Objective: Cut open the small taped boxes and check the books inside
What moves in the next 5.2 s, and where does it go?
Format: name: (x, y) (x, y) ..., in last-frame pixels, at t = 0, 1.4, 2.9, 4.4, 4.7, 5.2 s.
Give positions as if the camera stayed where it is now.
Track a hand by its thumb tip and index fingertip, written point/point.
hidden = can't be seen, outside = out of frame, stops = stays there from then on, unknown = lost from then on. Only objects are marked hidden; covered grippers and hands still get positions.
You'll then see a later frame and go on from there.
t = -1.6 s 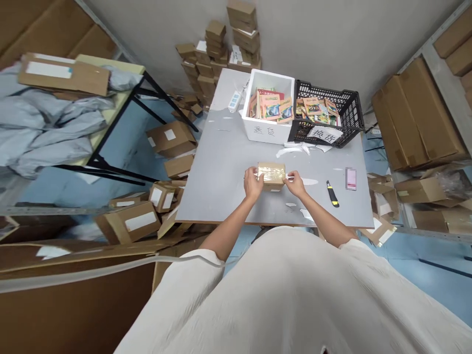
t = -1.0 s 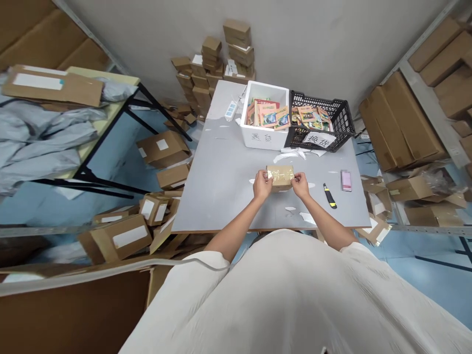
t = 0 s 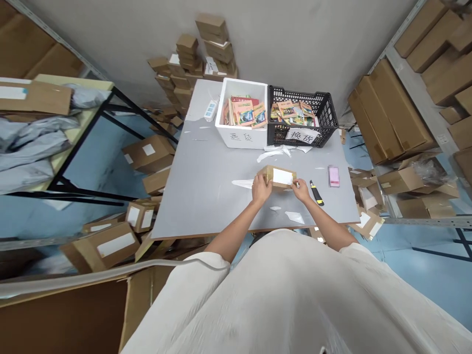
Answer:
small taped cardboard box with white label: (280, 178) (274, 184) (270, 182) (270, 183) (274, 184) (276, 184)
black and yellow utility knife: (316, 193) (314, 191) (274, 181) (275, 181) (281, 182) (300, 182)
left hand: (270, 181)/(267, 175) (268, 203)/(272, 188) (265, 201)/(271, 189) (268, 202)/(273, 189) stops
right hand: (289, 183)/(291, 182) (312, 198)/(315, 193) (275, 183)/(274, 182) (278, 183)/(277, 183) (283, 183)/(283, 183) (302, 183)/(302, 184)

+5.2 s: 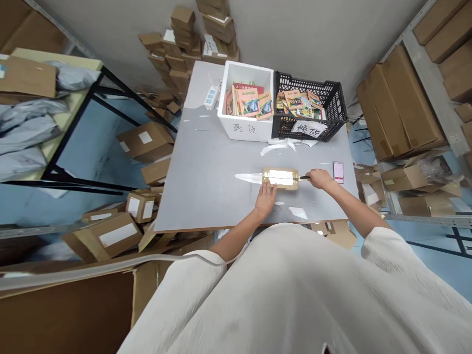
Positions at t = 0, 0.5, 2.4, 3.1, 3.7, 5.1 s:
black and yellow utility knife: (306, 178) (315, 182) (302, 190) (305, 189) (303, 188) (288, 179)
left hand: (273, 199)/(276, 183) (282, 189)/(284, 181) (281, 190)/(284, 182) (282, 180)/(287, 172) (284, 180)/(288, 170) (275, 185)/(275, 177)
right hand: (308, 178)/(307, 180) (319, 185)/(316, 185) (299, 191)/(303, 196) (306, 192)/(303, 186) (303, 190)/(300, 183) (289, 182)/(288, 180)

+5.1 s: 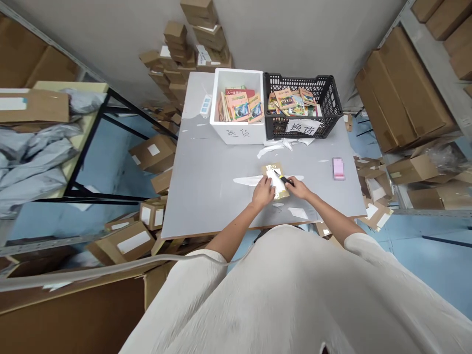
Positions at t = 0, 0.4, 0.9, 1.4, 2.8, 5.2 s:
black and yellow utility knife: (285, 180) (295, 175) (293, 184) (302, 182) (298, 184) (296, 182)
left hand: (273, 187)/(272, 179) (286, 188)/(280, 171) (275, 191)/(283, 177) (274, 194)/(281, 181) (272, 181)/(278, 170) (267, 191)/(257, 177)
right hand: (286, 183)/(286, 181) (295, 178)/(296, 177) (289, 180)/(291, 183) (300, 185)/(299, 184) (300, 186)/(297, 186) (293, 184)/(296, 184)

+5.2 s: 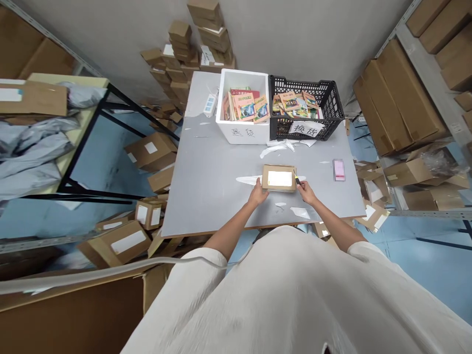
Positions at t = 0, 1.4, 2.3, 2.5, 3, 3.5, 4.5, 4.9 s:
black and yellow utility knife: (298, 182) (284, 180) (290, 180) (296, 179) (310, 181) (316, 183) (302, 183) (300, 181)
left hand: (269, 191)/(260, 177) (268, 198)/(276, 186) (274, 191)/(276, 182) (274, 190)/(276, 182) (273, 190)/(274, 184) (290, 193)/(291, 184) (283, 192)/(286, 183) (282, 193)/(287, 184)
right hand: (296, 184)/(298, 185) (281, 181)/(281, 182) (285, 181)/(291, 185) (291, 181)/(296, 185) (311, 182)/(312, 187) (319, 183)/(319, 188) (306, 184)/(304, 189) (304, 181)/(301, 182)

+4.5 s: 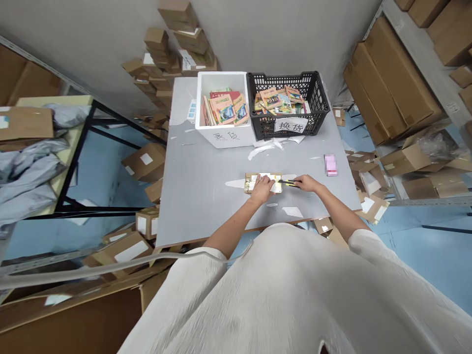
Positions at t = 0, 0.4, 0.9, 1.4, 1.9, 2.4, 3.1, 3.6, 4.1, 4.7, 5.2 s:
black and yellow utility knife: (291, 182) (289, 180) (293, 184) (293, 185) (292, 186) (293, 188) (296, 185) (298, 186) (295, 187) (304, 179) (275, 174)
left hand: (273, 193)/(276, 183) (272, 193)/(277, 184) (273, 193)/(277, 184) (273, 193)/(277, 182) (267, 183)/(272, 171) (268, 183)/(273, 172) (267, 184)/(273, 173) (274, 182)/(276, 173) (275, 182)/(281, 173) (278, 186)/(279, 175) (264, 194)/(264, 189)
right hand: (295, 183)/(294, 188) (293, 180)/(291, 181) (295, 186)/(295, 190) (296, 187)/(297, 191) (294, 188)/(291, 186) (292, 191)/(290, 185) (297, 188)/(295, 182) (299, 190)/(296, 183) (295, 190)/(292, 184) (304, 184)/(302, 176) (275, 178)/(274, 174)

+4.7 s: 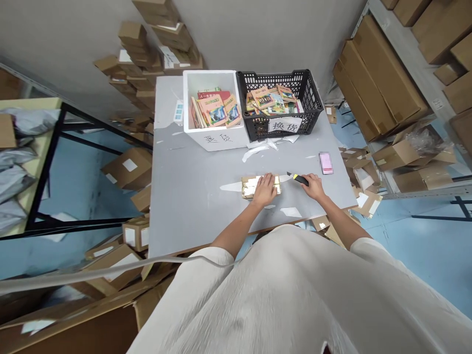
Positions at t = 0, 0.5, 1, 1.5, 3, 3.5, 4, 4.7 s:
black and yellow utility knife: (300, 179) (271, 175) (276, 180) (285, 174) (293, 188) (293, 184) (290, 188) (291, 183)
left hand: (275, 188)/(275, 176) (261, 196)/(261, 191) (263, 186)/(261, 178) (272, 195)/(278, 176) (273, 195)/(277, 183) (269, 187)/(272, 174) stops
right hand: (300, 183)/(299, 176) (272, 180)/(270, 175) (276, 185)/(277, 182) (283, 178)/(286, 177) (293, 191)/(297, 193) (296, 186)/(292, 186) (291, 191)/(287, 184) (294, 185)/(291, 178)

